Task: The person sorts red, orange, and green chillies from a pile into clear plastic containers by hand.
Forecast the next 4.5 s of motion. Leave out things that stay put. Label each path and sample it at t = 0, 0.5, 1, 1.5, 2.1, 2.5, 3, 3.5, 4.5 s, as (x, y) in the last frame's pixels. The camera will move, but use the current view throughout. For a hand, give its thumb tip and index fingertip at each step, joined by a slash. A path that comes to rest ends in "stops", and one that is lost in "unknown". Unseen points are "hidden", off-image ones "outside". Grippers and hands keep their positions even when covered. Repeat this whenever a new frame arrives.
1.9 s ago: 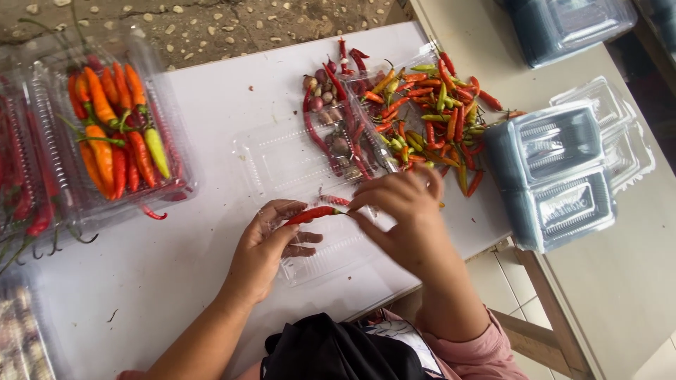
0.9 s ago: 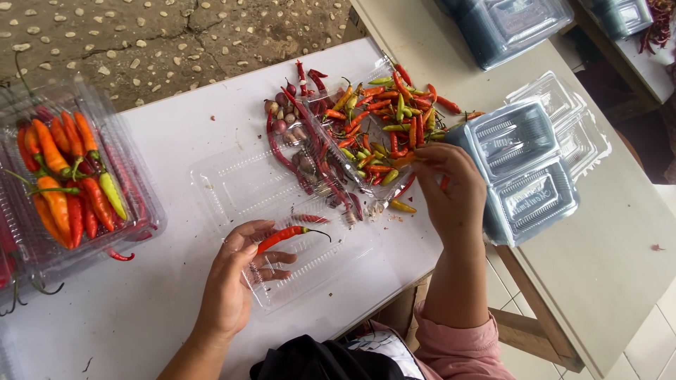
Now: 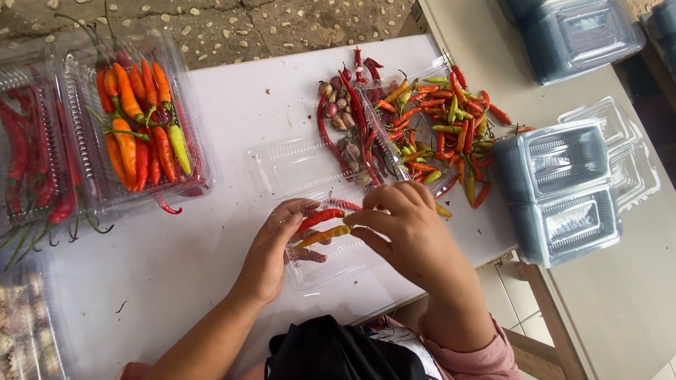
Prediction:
yellow-green chilli: hidden hidden hidden (415, 156) (363, 232) (316, 252) (321, 245) (322, 249) (316, 249)
left hand: (298, 215)/(317, 206) (308, 229)/(318, 204) (308, 239)/(315, 206) (309, 232)/(324, 212) (303, 219)/(319, 205) (305, 222)/(315, 204) (309, 226)/(318, 204) (311, 237)/(316, 205) (310, 239)/(323, 214)
right hand: (350, 230)/(351, 222) (347, 233)/(355, 223) (370, 215)/(374, 205) (424, 162)/(420, 148) (389, 249)/(380, 245) (327, 263)/(340, 257) (333, 246)/(339, 235) (332, 243)/(332, 237) (428, 172)/(432, 170)

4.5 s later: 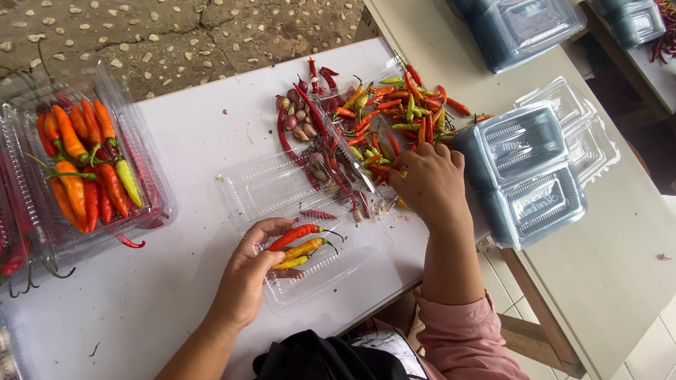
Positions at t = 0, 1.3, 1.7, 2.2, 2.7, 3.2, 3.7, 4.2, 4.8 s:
small red-orange chilli: hidden hidden hidden hidden hidden hidden hidden (424, 148) (291, 272)
left hand: (281, 254)/(293, 227) (258, 230)/(286, 218) (274, 238)/(288, 224) stops
right hand: (394, 172)/(398, 169) (295, 277)/(287, 273) (350, 228)/(340, 230) (412, 154)/(399, 142) (392, 146)/(399, 145) (413, 126)/(419, 128) (386, 144)/(390, 140) (393, 134)/(393, 134) (302, 264)/(300, 252)

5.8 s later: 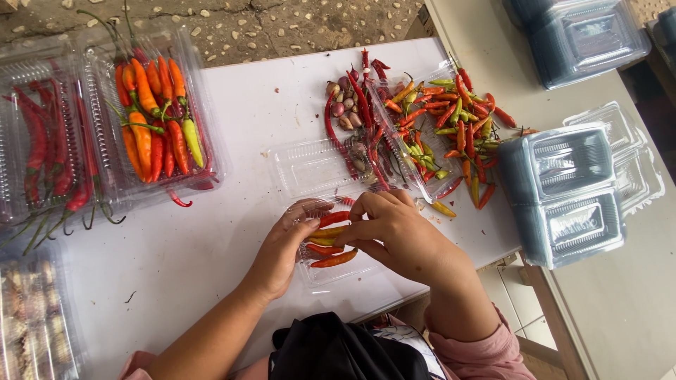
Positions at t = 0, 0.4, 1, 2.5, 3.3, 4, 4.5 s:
pale green chilli: hidden hidden hidden (376, 201) (367, 209) (360, 238) (369, 211)
left hand: (315, 217)/(322, 204) (310, 234)/(327, 209) (313, 234)/(330, 211) (313, 223)/(328, 209) stops
right hand: (345, 242)/(341, 245) (416, 168)/(408, 163) (416, 150)/(407, 134) (389, 203)/(396, 197) (377, 213)/(376, 206) (372, 240)/(370, 233) (380, 216)/(381, 205)

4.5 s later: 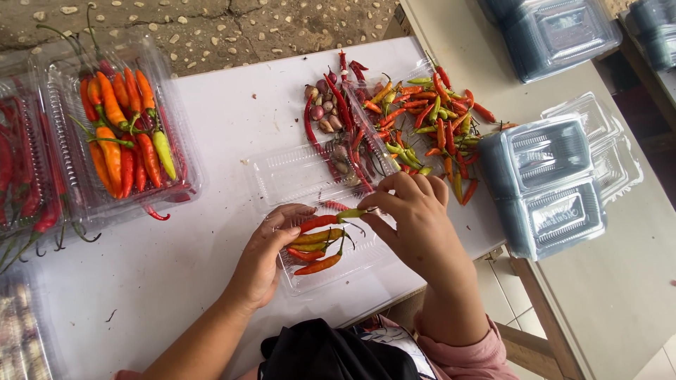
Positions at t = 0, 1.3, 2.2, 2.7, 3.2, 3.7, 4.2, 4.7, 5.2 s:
right hand: (363, 218)/(363, 207) (356, 228)/(356, 209) (419, 154)/(414, 146) (422, 151)/(415, 142) (374, 227)/(374, 225) (380, 226)/(373, 221) (375, 232)/(370, 227) (375, 230)/(378, 218) (365, 227)/(367, 216)

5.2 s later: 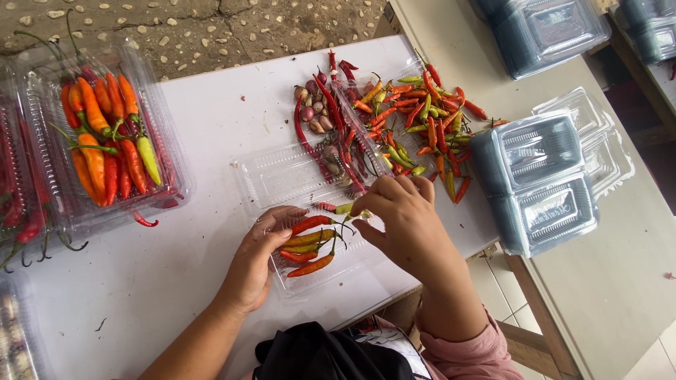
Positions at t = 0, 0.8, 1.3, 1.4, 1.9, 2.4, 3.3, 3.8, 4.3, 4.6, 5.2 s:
long green chilli: hidden hidden (400, 151) (406, 144) (357, 250) (359, 244) stops
short green chilli: hidden hidden hidden hidden hidden hidden hidden hidden (406, 146) (416, 143) (360, 229)
right hand: (356, 227)/(357, 216) (383, 151)/(391, 140) (386, 154)/(393, 148) (395, 147)/(399, 139) (350, 256)/(345, 254) (387, 211)/(372, 218) (425, 163)/(412, 159) (387, 158)/(397, 161) (415, 145)/(410, 143) (427, 144)/(422, 141) (369, 229)/(370, 224)

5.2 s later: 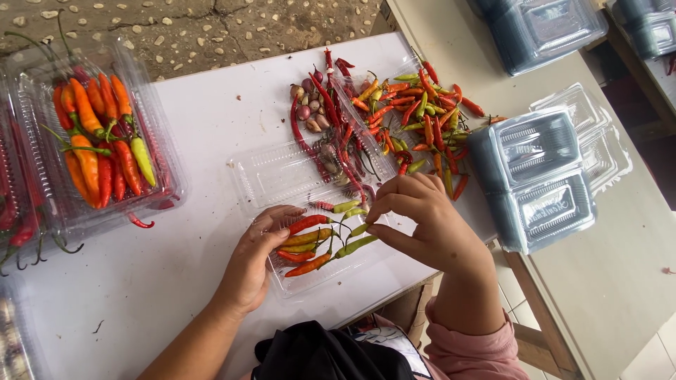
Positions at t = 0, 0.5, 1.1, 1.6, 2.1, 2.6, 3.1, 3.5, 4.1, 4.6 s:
plump olive-green chilli: hidden hidden hidden hidden (410, 144) (405, 156) (361, 223) (357, 223) stops
right hand: (368, 229)/(369, 224) (364, 235)/(359, 234) (418, 148)/(410, 142) (407, 145)/(400, 141) (396, 144)/(398, 128) (412, 169)/(411, 147) (359, 232)/(360, 216) (370, 221)/(369, 202) (352, 217)/(349, 210) (366, 217)/(350, 216)

